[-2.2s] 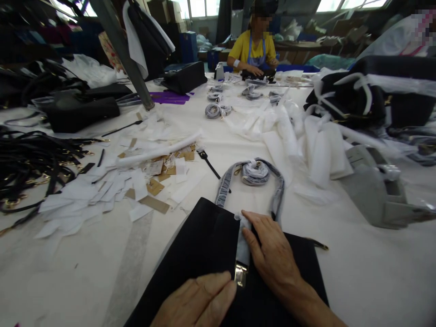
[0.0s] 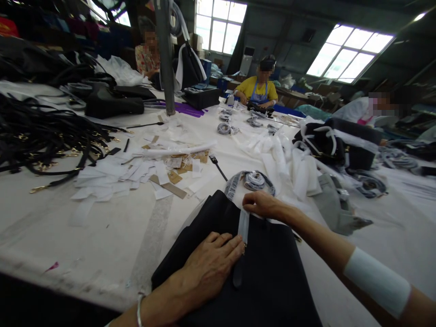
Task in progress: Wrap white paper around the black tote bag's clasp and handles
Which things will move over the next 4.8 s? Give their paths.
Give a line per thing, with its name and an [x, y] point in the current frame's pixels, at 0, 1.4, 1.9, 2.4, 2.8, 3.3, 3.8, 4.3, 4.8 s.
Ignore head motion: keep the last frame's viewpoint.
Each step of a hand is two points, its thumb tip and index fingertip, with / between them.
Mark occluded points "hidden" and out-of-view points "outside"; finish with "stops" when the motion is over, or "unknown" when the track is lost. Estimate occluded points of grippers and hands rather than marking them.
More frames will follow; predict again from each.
black leather tag with thin strap: [218, 167] [218, 167] [226, 173] [286, 176] [311, 209] [300, 228] [309, 225] [305, 232] [302, 234]
left hand: [232, 261]/[248, 246] [216, 175]/[219, 177] [223, 166]/[223, 168] [298, 181]/[289, 183] [282, 208]/[278, 212] [264, 212]/[263, 215] [262, 214]/[265, 213] [264, 214]/[270, 211] [267, 212]/[272, 208]
right hand: [247, 208]/[244, 209] [227, 225]/[230, 202] [227, 225]/[231, 201] [299, 188]/[288, 179] [311, 205]/[301, 205] [294, 226]/[293, 228] [299, 222]/[300, 225] [280, 216]/[283, 220] [280, 211]/[275, 212]

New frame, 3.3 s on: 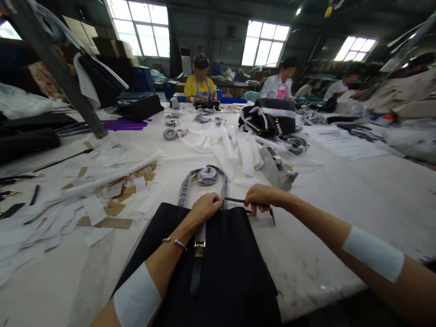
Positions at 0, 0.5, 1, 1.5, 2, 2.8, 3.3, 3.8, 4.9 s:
black leather tag with thin strap: [252, 203] [257, 198] [257, 205] [253, 209] [237, 198] [218, 191] [222, 200] [225, 190] [236, 201]
left hand: [221, 203]/[222, 206] [219, 206]/[223, 204] [221, 206]/[227, 200] [221, 203]/[227, 197] [217, 195]/[218, 200] [216, 192]/[215, 190] [217, 189]/[216, 188] [213, 201]/[218, 197] [216, 210]/[220, 210]
right hand: [246, 204]/[246, 206] [249, 200]/[251, 201] [234, 200]/[239, 203] [229, 197]/[229, 199] [237, 201]/[235, 197] [217, 199]/[218, 196] [221, 193]/[228, 199] [223, 185]/[228, 187] [236, 201]/[237, 188]

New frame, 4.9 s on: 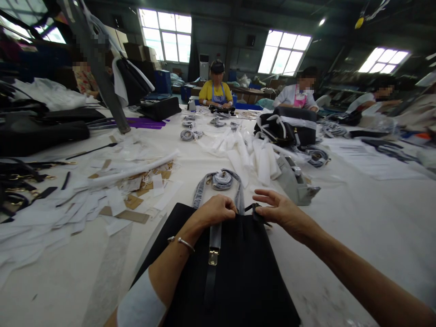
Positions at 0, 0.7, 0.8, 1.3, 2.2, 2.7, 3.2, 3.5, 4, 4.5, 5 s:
black leather tag with thin strap: [253, 210] [244, 226] [242, 230] [240, 231] [244, 230] [240, 230] [241, 231] [236, 226] [237, 226] [236, 228] [245, 232]
black tote bag: [213, 272] [214, 286] [212, 288] [210, 285] [208, 284] [209, 286] [215, 281] [212, 282] stops
left hand: [232, 216]/[236, 217] [233, 231]/[229, 227] [234, 237]/[230, 231] [236, 243]/[231, 238] [234, 241]/[234, 247] [231, 237]/[230, 243] [233, 241]/[232, 241] [229, 231]/[229, 233] [232, 232]/[228, 234] [227, 234]/[226, 235] [230, 254]/[226, 251]
right hand: [255, 210]/[254, 195] [243, 233]/[249, 230] [241, 234]/[247, 232] [236, 231]/[242, 232] [238, 232]/[243, 236] [235, 233]/[238, 237] [233, 234]/[235, 238] [226, 237]/[231, 248] [228, 238]/[232, 250] [240, 239]/[240, 251] [260, 223]/[257, 230]

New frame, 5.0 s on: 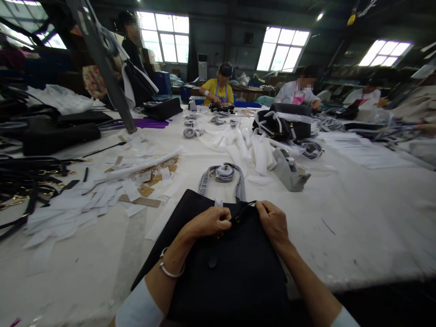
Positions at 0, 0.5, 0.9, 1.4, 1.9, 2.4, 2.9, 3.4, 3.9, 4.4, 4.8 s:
black leather tag with thin strap: [243, 211] [241, 215] [246, 218] [257, 216] [249, 232] [244, 236] hidden hidden hidden hidden hidden
white paper strip: hidden hidden hidden hidden hidden hidden hidden hidden [124, 190] [135, 163] [240, 202]
left hand: [230, 226]/[227, 225] [238, 231]/[232, 230] [236, 209]/[245, 203] [253, 211]/[257, 200] [249, 214]/[254, 198] [180, 196]/[183, 196] [176, 185]/[176, 182] [161, 178]/[161, 180] [128, 189]/[124, 199] [141, 165]/[138, 165] [229, 205]/[228, 208]
right hand: [255, 203]/[254, 210] [247, 216]/[239, 210] [253, 212]/[243, 209] [257, 217]/[250, 208] [252, 232]/[243, 225] [245, 222]/[239, 221] [234, 225]/[231, 230] [232, 229]/[231, 226] [233, 224]/[230, 227] [232, 224]/[229, 225] [236, 202]/[232, 201]

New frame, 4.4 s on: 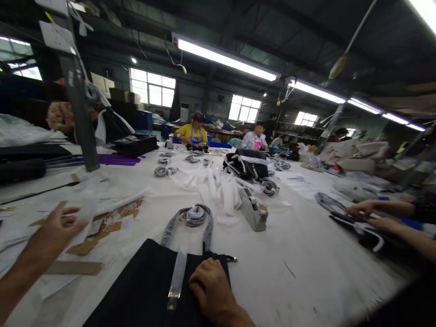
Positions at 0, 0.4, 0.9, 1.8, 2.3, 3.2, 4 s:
black leather tag with thin strap: hidden hidden hidden [211, 314] [206, 265] [204, 268] [200, 264]
white paper strip: [84, 213] [202, 255] [195, 270] [161, 285] [171, 289] [85, 247] hidden
left hand: [92, 215]/[88, 215] [191, 259]/[189, 264] [191, 269]/[184, 271] [176, 257]/[174, 262] [185, 276]/[179, 280] [90, 247]/[94, 250] unknown
right hand: [195, 285]/[191, 288] [196, 255]/[193, 254] [198, 260]/[199, 268] [205, 292]/[217, 294] [206, 255]/[211, 262] [199, 274]/[203, 267] [195, 266]/[199, 263]

